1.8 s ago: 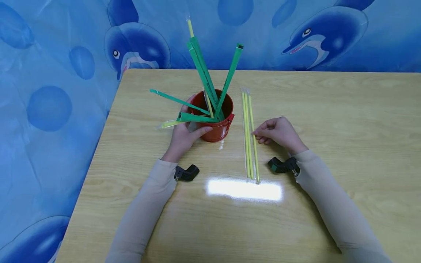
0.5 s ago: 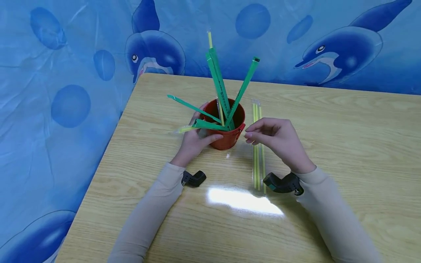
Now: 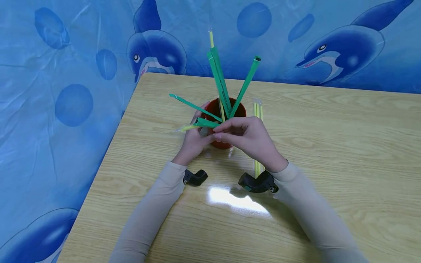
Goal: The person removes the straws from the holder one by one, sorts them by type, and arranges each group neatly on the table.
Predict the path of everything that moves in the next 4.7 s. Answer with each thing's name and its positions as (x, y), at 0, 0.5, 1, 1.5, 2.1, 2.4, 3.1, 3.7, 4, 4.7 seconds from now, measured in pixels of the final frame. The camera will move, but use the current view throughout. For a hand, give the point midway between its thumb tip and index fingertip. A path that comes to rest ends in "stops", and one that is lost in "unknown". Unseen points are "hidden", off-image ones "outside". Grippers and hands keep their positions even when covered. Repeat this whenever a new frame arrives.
yellow straw in clear wrapper: (195, 127) (195, 127) (195, 127) (205, 123) (227, 105) (248, 97) (299, 94) (331, 98) (337, 97) (345, 107)
green paper-wrapped straw: (211, 124) (202, 116) (206, 119) (220, 131) stops
right hand: (219, 134) (214, 118) (208, 112) (208, 126) (223, 113) (237, 107) (279, 101) (314, 99) (324, 98) (342, 104)

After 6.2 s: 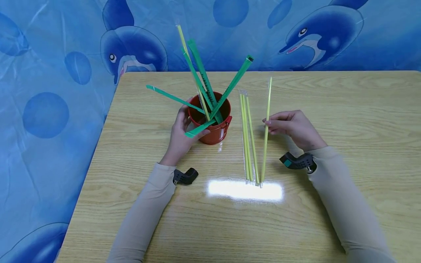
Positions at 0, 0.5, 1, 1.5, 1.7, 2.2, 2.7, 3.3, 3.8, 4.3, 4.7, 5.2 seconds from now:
yellow straw in clear wrapper: (266, 130) (262, 132) (259, 137) (257, 137) stops
right hand: (269, 122) (264, 125) (262, 127) (261, 129) (259, 131) (258, 133) (259, 133) (260, 132) (260, 130) (261, 124) (255, 117) (217, 103)

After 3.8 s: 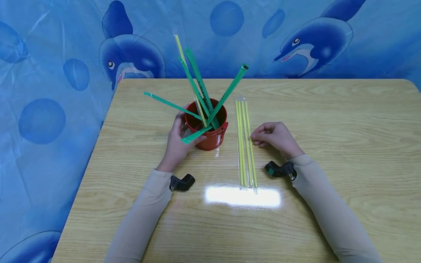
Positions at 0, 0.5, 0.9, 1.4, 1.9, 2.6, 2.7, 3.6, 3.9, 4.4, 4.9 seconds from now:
yellow straw in clear wrapper: (191, 80) (191, 80) (191, 80) (191, 80) (191, 80) (188, 89) (185, 90) (183, 90) (197, 89) (221, 83) (252, 78)
right hand: (256, 136) (257, 129) (251, 123) (214, 108) (198, 106) (196, 104) (195, 106) (197, 106) (203, 101) (220, 96) (243, 92)

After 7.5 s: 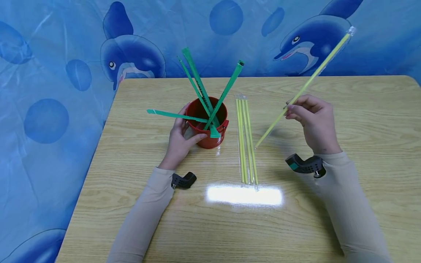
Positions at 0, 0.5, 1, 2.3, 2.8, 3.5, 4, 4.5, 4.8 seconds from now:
yellow straw in clear wrapper: (297, 96) (285, 107) (267, 126) (256, 140) (256, 140) (255, 142) (256, 142) (257, 145) (257, 145)
right hand: (292, 104) (284, 112) (269, 128) (260, 139) (260, 138) (258, 141) (258, 142) (255, 134) (239, 128)

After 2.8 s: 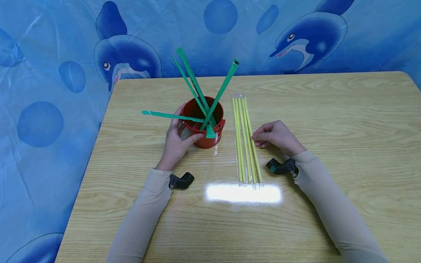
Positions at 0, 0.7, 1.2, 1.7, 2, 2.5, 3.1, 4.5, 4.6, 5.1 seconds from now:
green paper-wrapped straw: (210, 131) (210, 131) (210, 131) (210, 131) (210, 131) (210, 132) (200, 133) (262, 102) (271, 101) (307, 97)
right hand: (257, 137) (255, 140) (255, 140) (252, 132) (236, 127) (212, 130) (205, 137) (264, 101) (276, 98) (314, 93)

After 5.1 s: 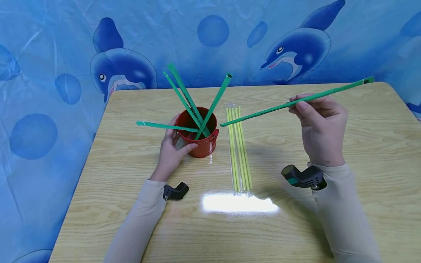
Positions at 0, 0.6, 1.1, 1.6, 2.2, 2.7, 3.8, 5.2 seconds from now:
green paper-wrapped straw: (293, 103) (284, 119) (271, 137) (260, 144) (259, 145) stops
right hand: (300, 99) (291, 108) (272, 121) (261, 130) (261, 130) (260, 131) (262, 130) (244, 118)

